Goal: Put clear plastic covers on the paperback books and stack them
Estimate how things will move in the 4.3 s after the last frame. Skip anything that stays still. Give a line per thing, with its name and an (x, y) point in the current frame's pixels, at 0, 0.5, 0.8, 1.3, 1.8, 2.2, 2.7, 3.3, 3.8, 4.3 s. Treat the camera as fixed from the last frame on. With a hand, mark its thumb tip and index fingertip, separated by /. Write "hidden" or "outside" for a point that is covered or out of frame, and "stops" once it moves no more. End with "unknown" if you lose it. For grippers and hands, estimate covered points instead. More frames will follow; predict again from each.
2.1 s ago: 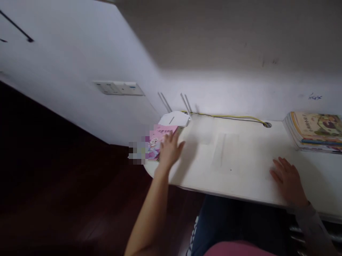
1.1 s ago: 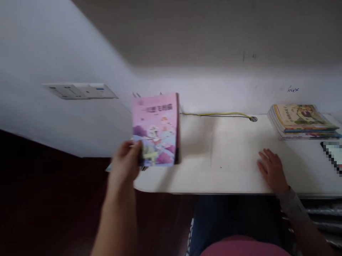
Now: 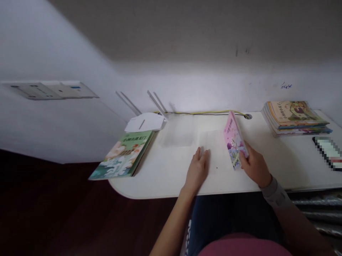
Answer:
pink paperback book: (235, 140) (211, 150) (211, 152) (211, 152) (211, 152) (210, 151) (210, 152) (211, 151) (220, 149) (219, 148)
left hand: (204, 162)/(208, 151) (204, 163)/(206, 151) (188, 164)/(191, 157) (190, 165)/(194, 158) (191, 166)/(195, 158) (191, 166)/(195, 158) (191, 165)/(195, 158) (185, 164)/(188, 154) (237, 158)/(246, 146) (243, 164)/(247, 156)
right hand: (240, 153)/(238, 142) (205, 166)/(200, 154) (203, 169)/(198, 159) (212, 173)/(209, 158) (214, 169)/(213, 165) (213, 169)/(211, 164) (216, 163)/(214, 168) (222, 159)/(223, 164) (250, 160)/(247, 153) (251, 166)/(249, 155)

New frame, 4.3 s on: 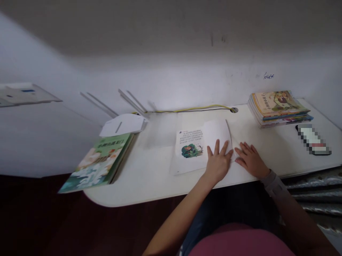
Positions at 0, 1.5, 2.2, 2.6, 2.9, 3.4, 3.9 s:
left hand: (229, 159)/(233, 151) (231, 158)/(226, 145) (234, 153)/(229, 138) (234, 153)/(230, 137) (235, 152)/(231, 136) (233, 154)/(228, 134) (230, 155)/(227, 137)
right hand: (237, 160)/(235, 149) (232, 139)/(234, 137) (231, 148)/(233, 133) stops

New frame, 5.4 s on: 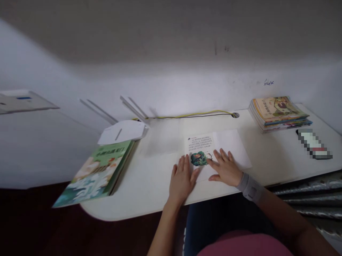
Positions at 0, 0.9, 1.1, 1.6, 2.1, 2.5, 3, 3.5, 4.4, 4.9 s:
pink paperback book: (215, 153) (220, 152) (221, 153) (222, 153) (223, 153) (224, 152) (223, 153) (244, 143) (237, 148) (237, 146)
clear plastic book cover: (214, 154) (217, 153) (217, 154) (218, 154) (218, 154) (220, 153) (220, 153) (235, 144) (219, 151) (217, 152)
left hand: (196, 170)/(187, 156) (201, 171)/(189, 158) (200, 171)/(190, 159) (195, 168)/(192, 159) (189, 163)/(179, 156) (183, 160)/(183, 157) (187, 159)/(187, 161) (219, 134)/(218, 137) (228, 164)/(221, 153) (229, 165)/(221, 151)
right hand: (209, 181)/(208, 160) (215, 177)/(214, 158) (217, 178)/(215, 158) (219, 177)/(216, 159) (220, 175)/(217, 158) (220, 175)/(219, 157) (222, 173)/(223, 155) unknown

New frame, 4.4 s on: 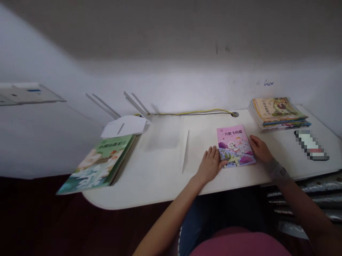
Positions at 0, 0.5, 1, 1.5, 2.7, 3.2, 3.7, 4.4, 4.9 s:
pink paperback book: (235, 146) (234, 143) (220, 147) (220, 149) (225, 147) (226, 148) stops
clear plastic book cover: (216, 149) (215, 149) (208, 149) (210, 150) (211, 150) (215, 150) stops
left hand: (225, 161)/(219, 150) (226, 162)/(219, 148) (199, 165)/(196, 148) (198, 167)/(196, 150) (204, 164)/(195, 147) (205, 143)/(201, 135) stops
right hand: (249, 141)/(247, 137) (248, 141)/(244, 133) (209, 150)/(209, 140) (191, 152)/(191, 147) (209, 133)/(210, 119) (208, 136)/(209, 128) (209, 137)/(212, 131) (208, 141)/(212, 134) (208, 144)/(211, 132)

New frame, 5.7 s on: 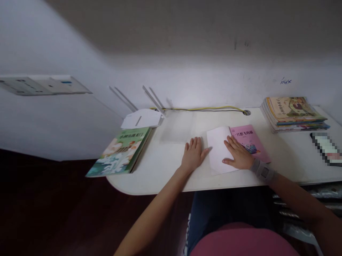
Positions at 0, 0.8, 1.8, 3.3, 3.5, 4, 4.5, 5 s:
pink paperback book: (237, 147) (235, 147) (233, 148) (239, 146) (238, 148) (233, 153) (234, 152) (230, 150)
clear plastic book cover: (231, 149) (230, 150) (231, 150) (239, 146) (238, 148) (233, 152) (234, 149) (230, 147)
left hand: (208, 150)/(200, 138) (208, 150)/(199, 139) (206, 150)/(199, 140) (243, 140)/(235, 127) (248, 144)/(238, 131) (222, 134)/(215, 136) (219, 130)/(219, 131) (210, 133)/(210, 129)
right hand: (222, 161)/(224, 142) (222, 155)/(224, 136) (219, 155)/(222, 138) (251, 160)/(252, 149) (262, 153)/(275, 139) (253, 150)/(261, 142) (254, 143)/(258, 138) (248, 133)/(243, 127)

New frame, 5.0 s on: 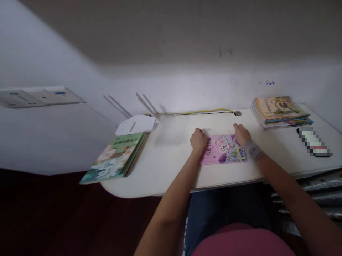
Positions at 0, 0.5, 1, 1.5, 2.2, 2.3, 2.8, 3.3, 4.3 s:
left hand: (202, 134)/(203, 131) (226, 143)/(223, 134) (212, 140)/(210, 134) (203, 140)/(201, 134) (206, 139)/(206, 133) (206, 139)/(205, 136) (205, 133)/(202, 136) (214, 136)/(211, 129) (216, 138)/(214, 135)
right hand: (239, 132)/(235, 127) (225, 133)/(223, 126) (224, 144)/(223, 135) (228, 141)/(226, 134) (229, 138)/(226, 131) (231, 137)/(227, 132) (236, 127)/(238, 133) (234, 133)/(237, 135) (234, 144)/(235, 133)

